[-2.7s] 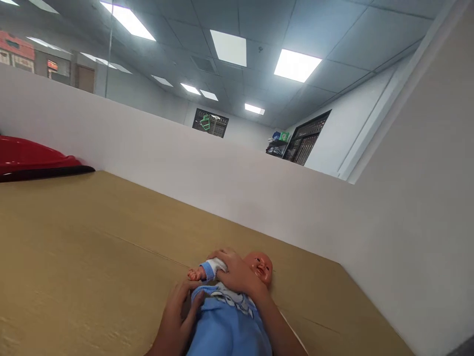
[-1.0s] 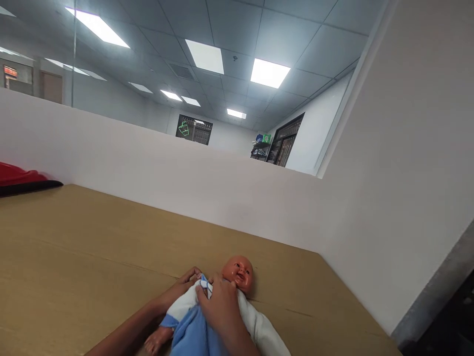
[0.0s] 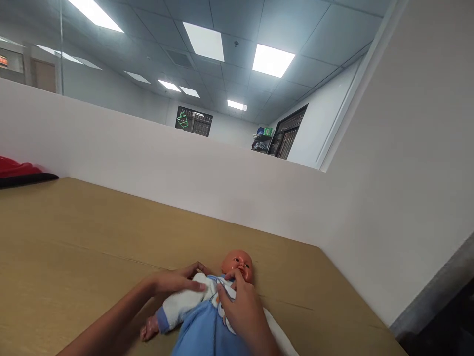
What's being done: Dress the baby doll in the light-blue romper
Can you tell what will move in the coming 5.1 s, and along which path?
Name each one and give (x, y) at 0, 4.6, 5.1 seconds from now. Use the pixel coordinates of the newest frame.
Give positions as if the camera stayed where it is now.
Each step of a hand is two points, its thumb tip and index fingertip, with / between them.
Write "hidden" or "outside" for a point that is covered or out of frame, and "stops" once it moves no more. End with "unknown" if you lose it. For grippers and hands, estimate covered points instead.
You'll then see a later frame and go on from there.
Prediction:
left hand: (205, 291)/(212, 281) (230, 271)/(237, 277) (232, 269)/(235, 267)

